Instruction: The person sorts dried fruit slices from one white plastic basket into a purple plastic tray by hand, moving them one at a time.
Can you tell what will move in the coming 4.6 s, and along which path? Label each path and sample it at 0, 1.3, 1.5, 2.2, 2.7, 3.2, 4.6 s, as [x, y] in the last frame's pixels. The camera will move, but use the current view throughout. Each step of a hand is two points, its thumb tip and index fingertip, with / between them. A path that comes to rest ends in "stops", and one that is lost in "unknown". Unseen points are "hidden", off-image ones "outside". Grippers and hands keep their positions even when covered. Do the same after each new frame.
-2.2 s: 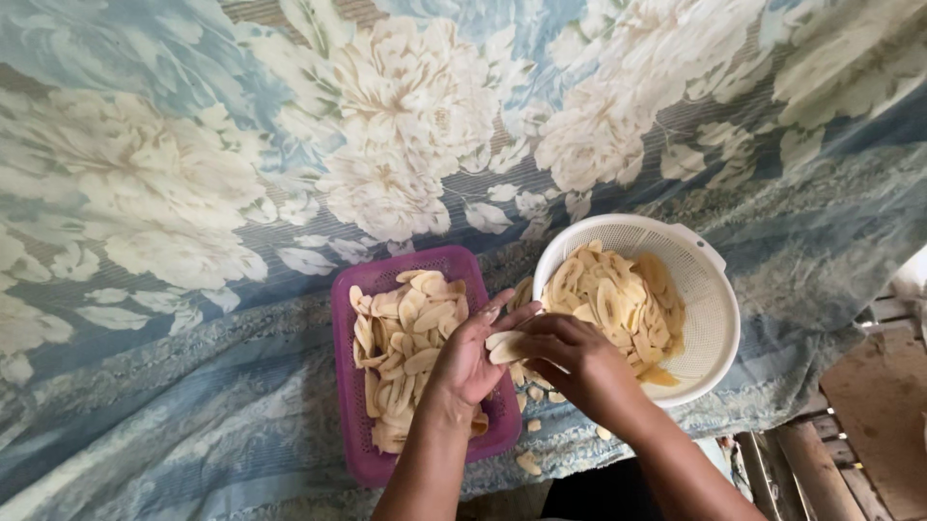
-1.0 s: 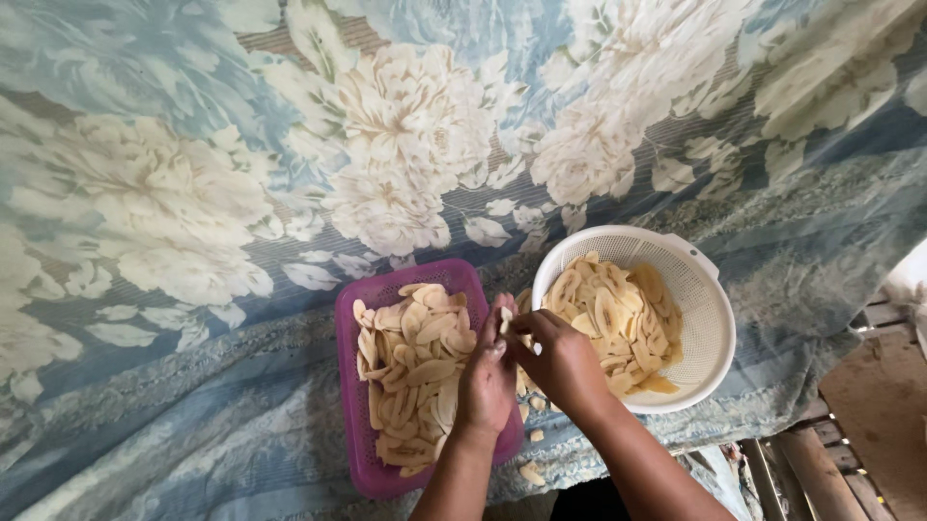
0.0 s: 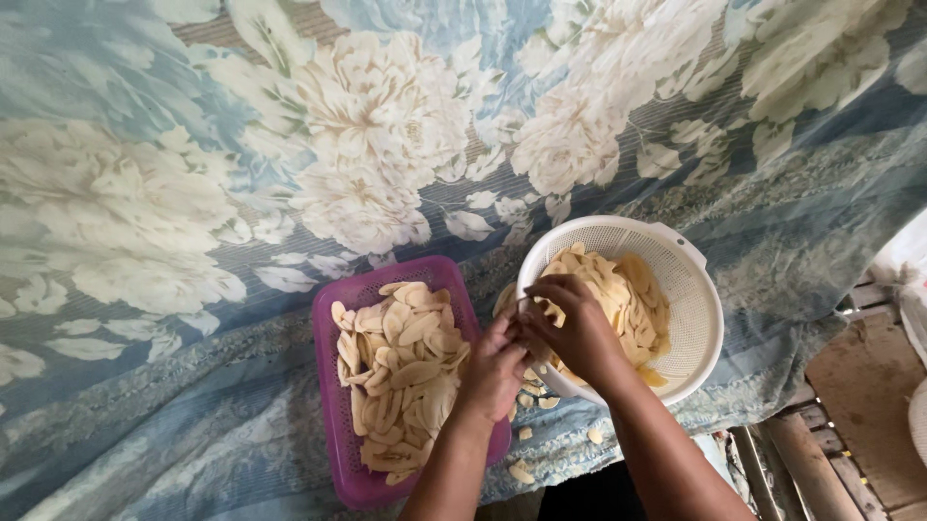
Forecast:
bunch of pale fruit slices: hidden hidden hidden [432, 321] [496, 343] [550, 334] hidden
left hand: [526, 341]/[526, 302] [407, 316]/[403, 301] [430, 326]/[414, 306] [441, 340]/[441, 315] [502, 347]/[513, 338] [561, 352]/[568, 338] [431, 330]/[423, 293]
right hand: [531, 314]/[534, 290] [606, 315]/[601, 308] [597, 316]/[593, 308] [586, 327]/[582, 319] [526, 341]/[521, 315] [572, 315]/[568, 297] [587, 296]/[581, 293]

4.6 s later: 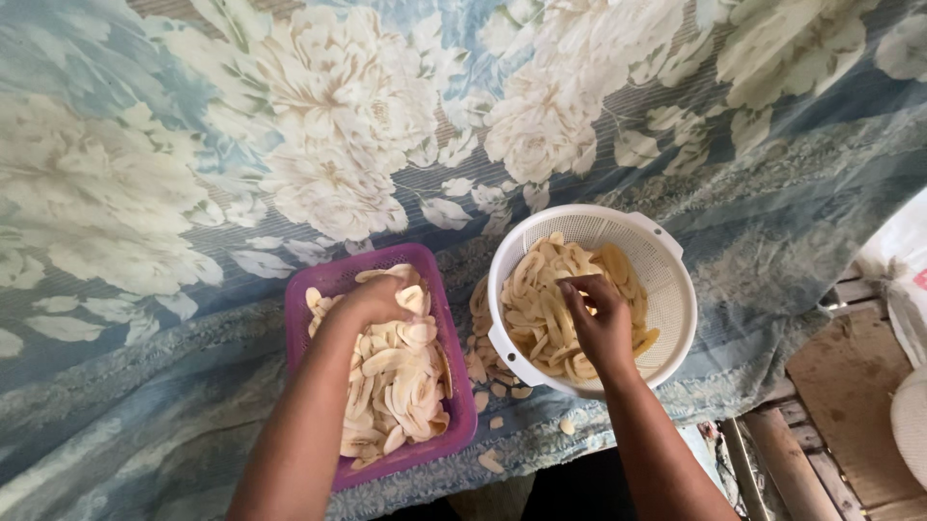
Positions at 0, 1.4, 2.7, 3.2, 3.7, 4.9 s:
bunch of pale fruit slices: [407, 295] [447, 313] [459, 308] [449, 299] stops
left hand: [413, 321]/[407, 283] [457, 315]/[459, 301] [442, 315]/[444, 295] [433, 312]/[441, 292] [430, 311]/[431, 291] [439, 314]/[441, 304]
right hand: [564, 288]/[559, 285] [467, 322]/[462, 299] [546, 275]/[554, 257] [487, 318]/[478, 301] [483, 317]/[487, 303] [479, 331]/[464, 308]

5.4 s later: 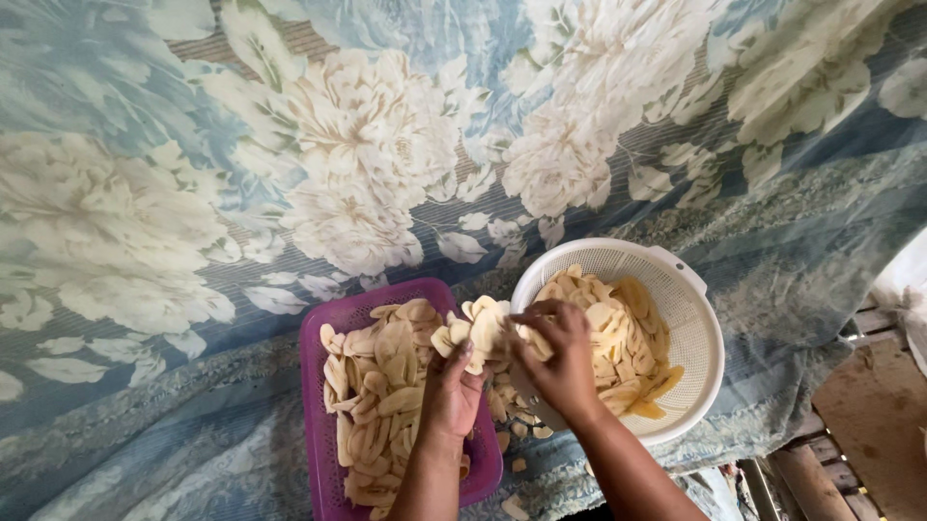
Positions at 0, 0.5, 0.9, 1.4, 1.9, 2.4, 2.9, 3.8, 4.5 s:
bunch of pale fruit slices: [477, 331] [485, 337] [487, 340] [495, 352] [489, 347] [499, 350] [505, 348] [506, 358] [521, 367]
left hand: [468, 346]/[468, 327] [474, 347]/[474, 328] [490, 350]/[489, 328] [485, 343]/[492, 332] [479, 343]/[486, 328] [495, 340]/[501, 334] [490, 339]/[506, 329] [505, 370]/[517, 363] [514, 378]/[527, 348]
right hand: [521, 338]/[520, 318] [556, 318]/[558, 308] [513, 341]/[511, 311] [554, 308]/[548, 305] [557, 324]/[563, 296] [573, 327]/[572, 319] [581, 323]/[587, 306] [518, 372]/[510, 341] [552, 327]/[553, 311]

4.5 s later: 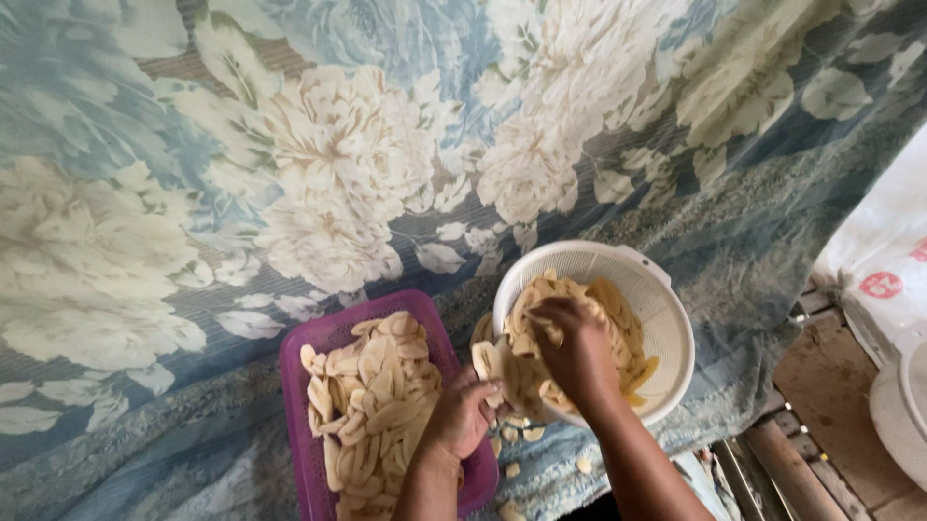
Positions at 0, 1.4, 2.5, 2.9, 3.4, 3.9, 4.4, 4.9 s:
bunch of pale fruit slices: [501, 372] [493, 354] [488, 357] [494, 361] [494, 363] [488, 362] [463, 352] [502, 362]
left hand: [496, 383]/[505, 353] [494, 375]/[498, 338] [489, 366]/[499, 335] [481, 362]/[493, 334] [485, 363]/[494, 335] [476, 360]/[484, 328] [464, 353]/[468, 327] [504, 366]/[499, 343]
right hand: [529, 329]/[528, 314] [505, 368]/[513, 350] [510, 370]/[513, 346] [545, 354]/[551, 341] [541, 349]/[538, 330] [569, 334]/[566, 324] [543, 354]/[539, 348] [533, 360]/[528, 351]

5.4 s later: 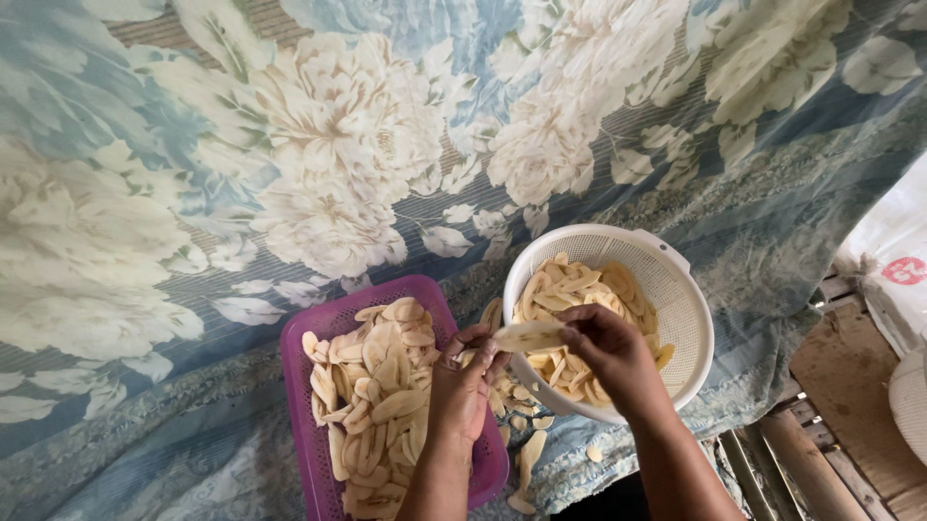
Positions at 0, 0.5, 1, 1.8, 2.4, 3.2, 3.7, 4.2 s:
bunch of pale fruit slices: [519, 339] [506, 366] hidden hidden hidden hidden hidden hidden
bunch of pale fruit slices: hidden hidden hidden [368, 370] [443, 338] [470, 348] [475, 347] [478, 339]
left hand: [489, 345]/[488, 333] [463, 341]/[489, 313] [376, 344]/[365, 325] [381, 377]/[358, 352] [445, 339]/[447, 341] [462, 353]/[461, 339] [469, 352]/[466, 341] [473, 353]/[470, 339]
right hand: [567, 334]/[560, 326] [524, 361]/[525, 339] [602, 309]/[604, 297] [558, 328]/[555, 318] [475, 381]/[457, 357] [545, 337]/[543, 325] [533, 342]/[536, 332] [492, 368]/[498, 349]

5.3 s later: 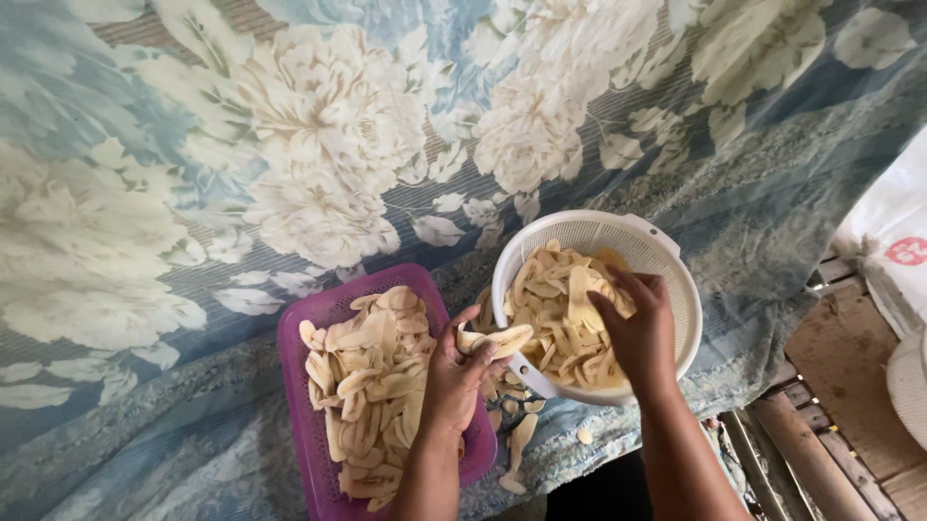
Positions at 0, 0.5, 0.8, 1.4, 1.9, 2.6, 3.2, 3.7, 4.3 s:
bunch of pale fruit slices: [492, 342] [468, 339] [466, 338] hidden hidden hidden hidden hidden hidden
bunch of pale fruit slices: hidden hidden hidden hidden [338, 342] [443, 308] [453, 316] [456, 315] [486, 336]
left hand: [493, 344]/[479, 309] [470, 337]/[461, 310] [469, 338]/[466, 314] [409, 340]/[403, 297] [332, 345]/[347, 323] [451, 331]/[458, 314] [446, 333]/[451, 306] [454, 337]/[461, 331] [477, 349]/[488, 335]
right hand: [588, 299]/[596, 274] [508, 356]/[504, 348] [573, 303]/[590, 274] [566, 303]/[564, 291] [552, 312]/[549, 300] [460, 334]/[469, 319] [579, 275]/[582, 257] [476, 326]/[474, 305] [542, 290]/[548, 268]

